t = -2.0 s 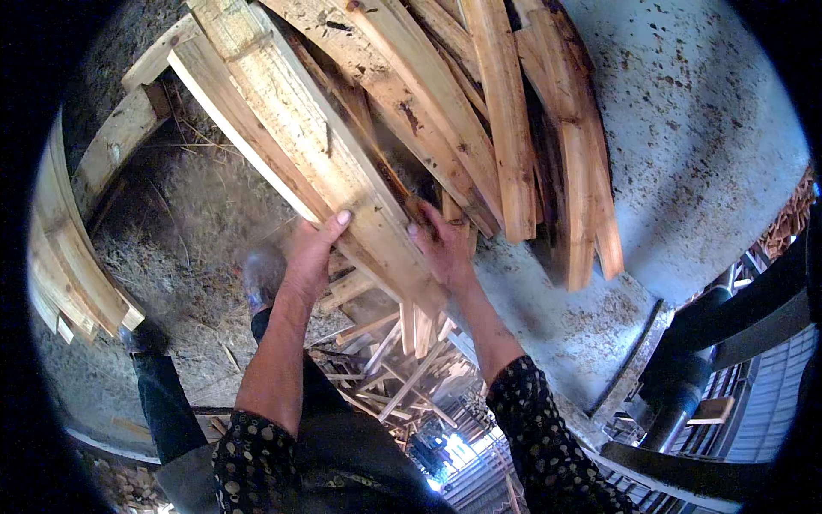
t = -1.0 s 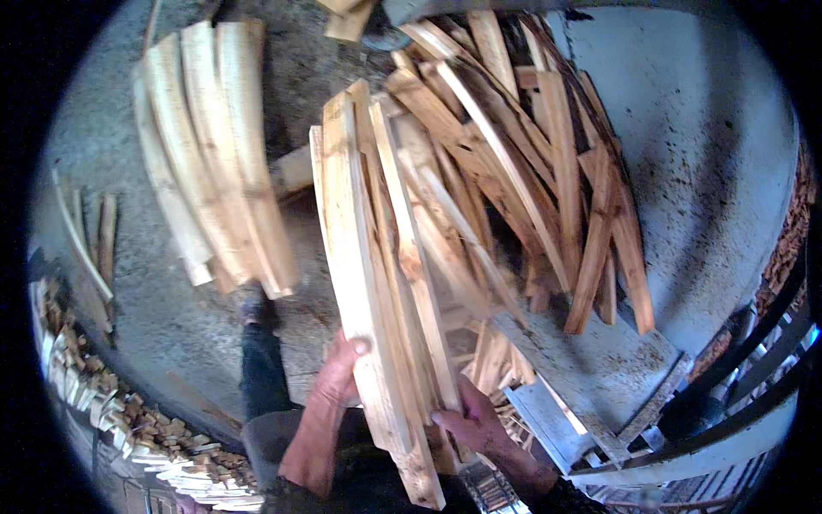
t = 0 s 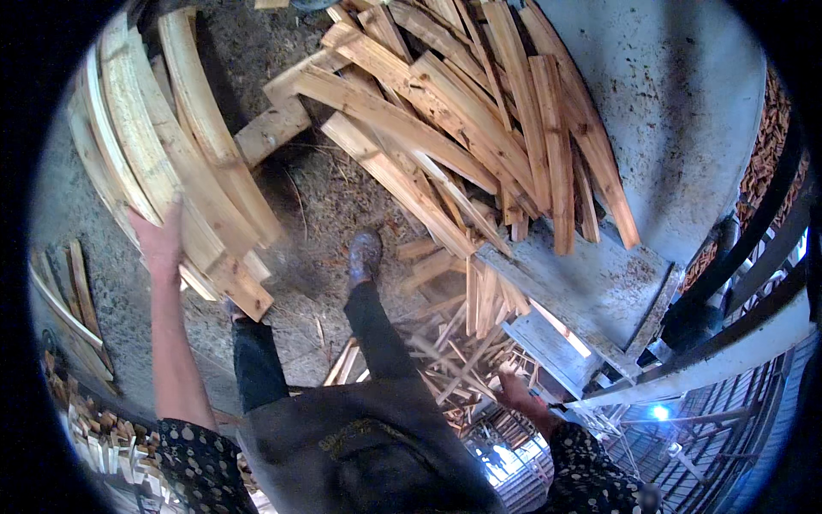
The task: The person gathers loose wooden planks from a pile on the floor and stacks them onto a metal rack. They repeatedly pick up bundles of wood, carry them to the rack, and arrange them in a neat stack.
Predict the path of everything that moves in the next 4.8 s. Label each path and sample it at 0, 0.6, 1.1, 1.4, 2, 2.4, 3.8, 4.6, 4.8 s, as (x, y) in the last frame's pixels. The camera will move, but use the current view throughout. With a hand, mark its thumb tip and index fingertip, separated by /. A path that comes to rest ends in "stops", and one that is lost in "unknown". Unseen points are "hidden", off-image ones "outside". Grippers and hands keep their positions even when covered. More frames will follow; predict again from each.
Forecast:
large bundle of pale wooden planks: (167, 167) (175, 182) (173, 174) (172, 181) (174, 178) (175, 178) (178, 191) (150, 157) (147, 155)
small bunch of tan wooden planks: (398, 186) (417, 183) (401, 176) (380, 180) (373, 171) (369, 179) (337, 203) hidden (110, 127)
left hand: (175, 195)/(133, 197) (165, 194)/(138, 195) (166, 194)/(140, 195) (167, 194)/(136, 189) (166, 194)/(136, 191) (166, 192)/(138, 192) (174, 189)/(142, 186) (200, 203)/(143, 206) (203, 208)/(149, 207)
right hand: (491, 394)/(499, 368) (436, 236)/(440, 224) (422, 222)/(431, 205) (408, 222)/(434, 186) (398, 202)/(412, 169) (389, 204)/(411, 168) (375, 230)/(364, 215) (374, 258)/(362, 215) (229, 122)/(254, 88)

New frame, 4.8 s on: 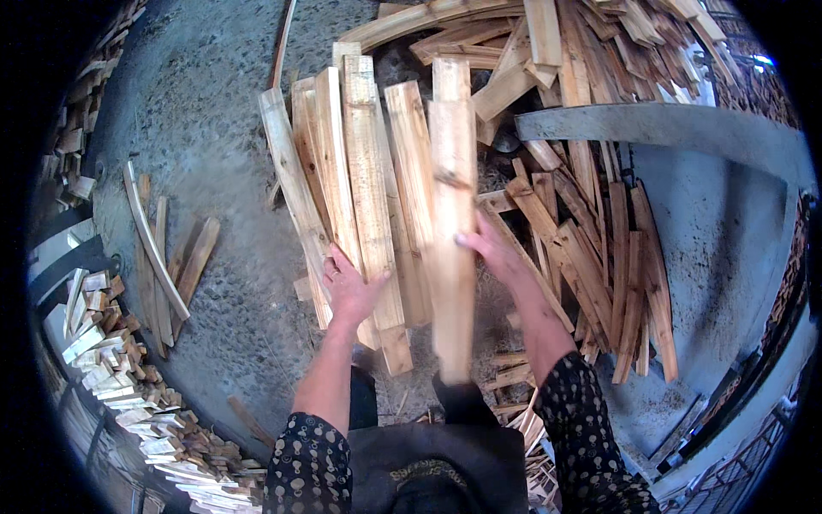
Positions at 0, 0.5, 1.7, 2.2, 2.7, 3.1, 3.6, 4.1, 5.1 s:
large bundle of pale wooden planks: (344, 206) (359, 201) (353, 192) (287, 184) hidden hidden hidden hidden hidden
small bunch of tan wooden planks: (443, 218) (414, 205) (424, 193) (362, 171) hidden hidden hidden hidden hidden
left hand: (383, 276)/(328, 248) (385, 284)/(326, 254) (280, 200)/(305, 209) (249, 199)/(286, 212) unknown
right hand: (458, 237)/(461, 209) (425, 216)/(438, 191) (438, 209)/(421, 222) (454, 180)/(433, 200) unknown

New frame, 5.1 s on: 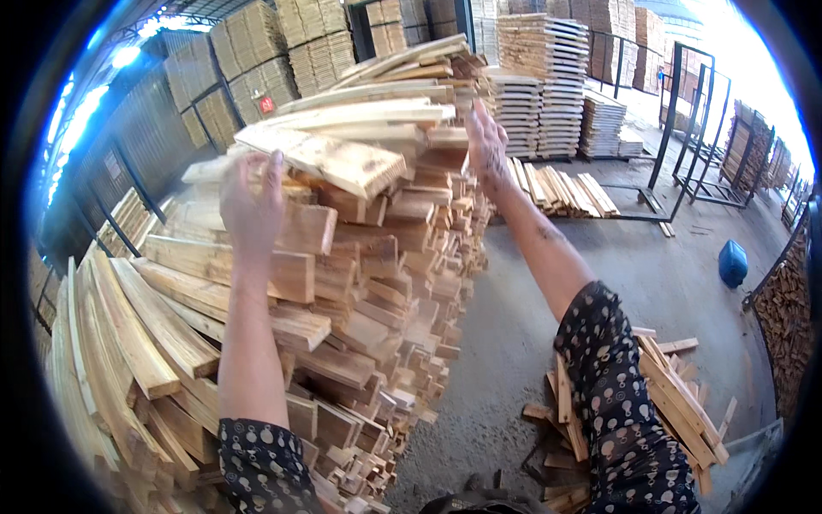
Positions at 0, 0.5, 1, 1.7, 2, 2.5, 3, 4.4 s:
large bundle of pale wooden planks: (353, 135) (456, 127) hidden hidden hidden hidden hidden hidden
left hand: (281, 158)/(263, 160) (407, 196)/(409, 136) (354, 244)/(341, 215) outside outside unknown
right hand: (464, 133)/(461, 113) (474, 166)/(463, 158) outside unknown

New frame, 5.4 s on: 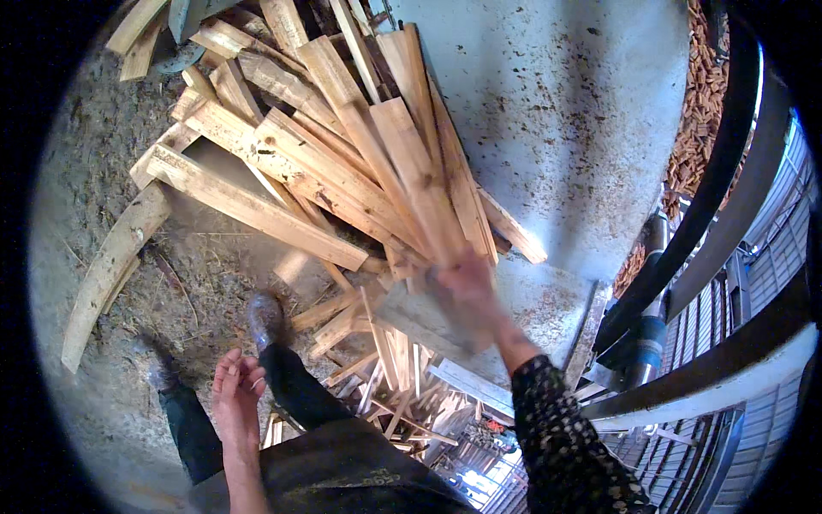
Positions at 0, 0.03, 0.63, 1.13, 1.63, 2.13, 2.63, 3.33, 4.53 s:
broad knotty wooden plank: (456, 173) (452, 174) (314, 278) (236, 337) (215, 315) (220, 316) (184, 332) (84, 276) (84, 276)
thin dark bark strip: hidden hidden (355, 177) (305, 203) hidden hidden hidden hidden hidden
long pale wooden plank: hidden hidden (441, 147) (441, 147) (441, 147) (430, 166) (169, 301) (95, 270) (95, 270)
bundle of tan wooden planks: (372, 180) (372, 180) (372, 180) (372, 180) (372, 180) (372, 180) (372, 180) (355, 197) (299, 198)
left hand: (232, 365)/(234, 353) (232, 364)/(234, 353) (281, 364)/(270, 327) (265, 353)/(257, 342) (241, 342)/(234, 325) (246, 351)/(237, 332) (206, 323)/(192, 311) (269, 292)/(250, 276) (280, 245)/(273, 231)
right hand: (435, 269)/(455, 245) (422, 277)/(441, 252) (329, 363)/(338, 319) (313, 307)/(322, 289) (454, 235)/(491, 203) (439, 272)/(457, 252) (313, 388)/(308, 348) (393, 253)/(429, 220) (333, 236)/(357, 197)

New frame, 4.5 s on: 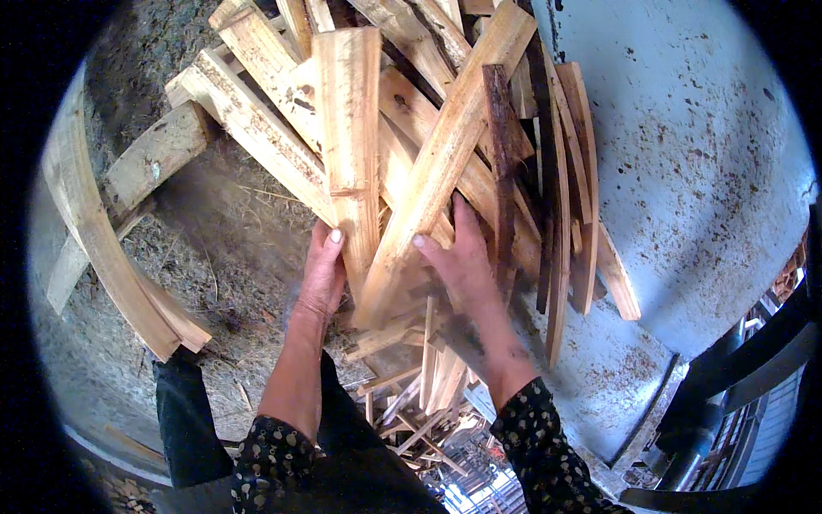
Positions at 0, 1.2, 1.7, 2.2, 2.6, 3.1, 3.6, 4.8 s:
bundle of tan wooden planks: (385, 173) (316, 500) (203, 513) hidden (58, 252) (62, 259) stops
reddish-brown wooden stick: (501, 173) (501, 173) (501, 173) (501, 173) (501, 173) (380, 329) hidden hidden
bunch of long wooden slats: hidden (327, 145) (327, 145) (327, 145) (327, 145) (327, 145) (341, 172) (66, 240)
left hand: (343, 230)/(336, 208) (360, 513)/(313, 456) outside (63, 333)/(44, 295) (67, 315)/(55, 300) unknown
right hand: (417, 235)/(456, 191) (375, 510)/(373, 439) outside/(365, 504) (86, 364)/(73, 313) (316, 291)/(340, 260) (376, 385)/(382, 366) (363, 187)/(366, 189) (82, 315)/(96, 274)

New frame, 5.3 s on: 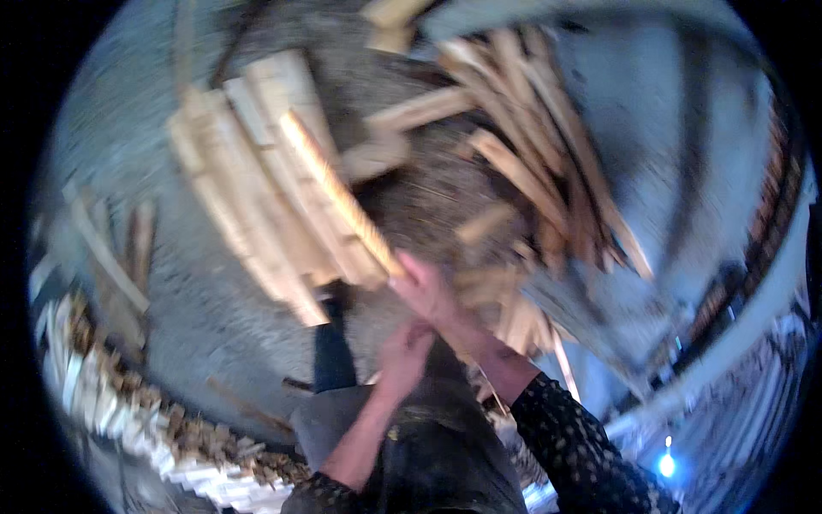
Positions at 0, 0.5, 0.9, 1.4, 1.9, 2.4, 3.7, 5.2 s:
thin bark-edged strip: hidden hidden hidden (573, 174) (572, 191) (523, 169) hidden hidden
straight-grained wooden plank: hidden hidden hidden (557, 193) (546, 252) (457, 284) (402, 197) (411, 184)
curved pale wooden slat: hidden hidden hidden hidden hidden (436, 149) (436, 149) (454, 164)
orange-tan wooden plank: hidden hidden hidden hidden hidden (529, 185) (529, 185) (504, 184)
left hand: (426, 338)/(426, 323) (438, 293)/(434, 285) (454, 322)/(451, 314) (461, 310)/(458, 304) (479, 310)/(472, 299) (491, 326)/(453, 290) (421, 259)/(392, 227) (448, 220)/(434, 215)
right hand: (393, 281)/(392, 258) (565, 259)/(580, 245) (573, 236)/(595, 219) (554, 238)/(574, 229) (544, 278)/(554, 258) (544, 257)/(549, 244) (477, 224)/(502, 209) (466, 256)/(482, 244)

